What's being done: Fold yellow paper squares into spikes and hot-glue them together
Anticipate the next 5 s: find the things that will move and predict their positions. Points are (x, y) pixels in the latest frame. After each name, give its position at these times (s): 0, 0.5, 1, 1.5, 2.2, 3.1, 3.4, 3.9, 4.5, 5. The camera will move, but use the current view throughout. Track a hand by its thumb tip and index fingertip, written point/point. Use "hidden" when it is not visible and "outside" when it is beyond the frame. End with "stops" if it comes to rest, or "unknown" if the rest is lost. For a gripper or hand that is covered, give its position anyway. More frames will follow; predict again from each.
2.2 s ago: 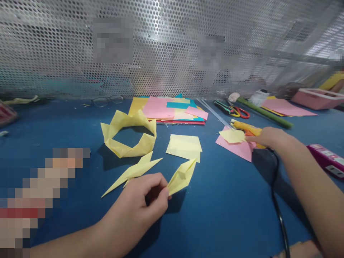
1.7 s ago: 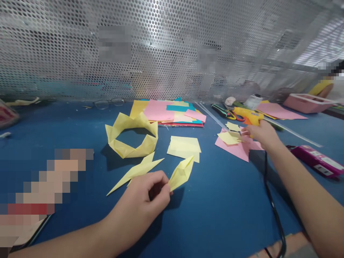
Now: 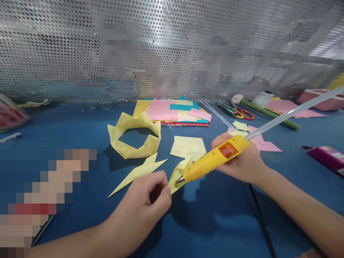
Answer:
yellow hot glue gun: (218, 157) (218, 161) (219, 162) (220, 161) (219, 162) (225, 166) (225, 171) (228, 172) (226, 173) (230, 175)
right hand: (204, 157)/(210, 153) (204, 157)/(212, 156) (207, 155)/(213, 157) (206, 155)/(213, 155) (210, 154)/(215, 155) (215, 155)/(221, 160) (211, 156)/(219, 163) (214, 155)/(221, 163) stops

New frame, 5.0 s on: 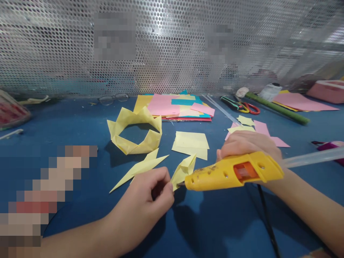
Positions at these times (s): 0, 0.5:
yellow hot glue gun: (236, 171) (231, 166)

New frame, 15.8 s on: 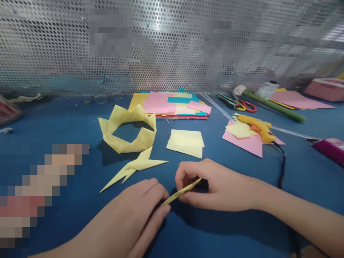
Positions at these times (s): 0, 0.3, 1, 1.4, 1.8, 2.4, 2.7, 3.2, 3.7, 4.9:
folded yellow paper spike: (181, 192) (176, 201) (176, 196) (176, 205) (173, 193) (173, 218) (176, 197) (185, 200) (177, 193) (159, 164)
left hand: (159, 199)/(167, 206) (160, 202)/(163, 218) (162, 206)/(162, 219) (172, 205)/(156, 226) (173, 201)/(157, 219) (178, 207)/(166, 239) (179, 208)/(161, 233) (180, 220)/(168, 247) (176, 197)/(167, 225) (142, 193)/(161, 167)
right hand: (183, 198)/(182, 195) (177, 205)/(176, 207) (180, 189)/(186, 202) (174, 196)/(191, 209) (175, 197)/(179, 189) (180, 213)/(193, 207) (180, 191)/(191, 189) (165, 231)/(182, 215) (180, 199)/(173, 193) (192, 142)/(195, 146)

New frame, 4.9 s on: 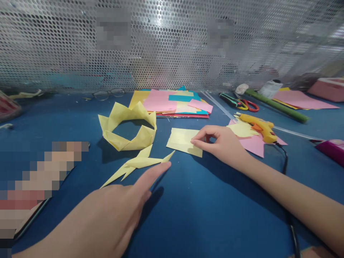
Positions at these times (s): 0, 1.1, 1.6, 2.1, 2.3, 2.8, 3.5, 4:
folded yellow paper spike: (159, 162) (145, 167) stops
yellow paper square: (184, 138) (184, 138) (185, 139) (180, 159) (180, 179) (181, 188) (166, 183) (176, 203)
yellow paper square: (184, 148) (184, 148) (184, 148) (188, 172) (181, 160) stops
right hand: (193, 141)/(195, 144) (187, 144)/(187, 124) (189, 140)/(185, 127) (183, 151)/(176, 141) (182, 174)/(171, 160) (196, 222)/(195, 212) (182, 183)/(174, 149) (183, 180)/(171, 142)

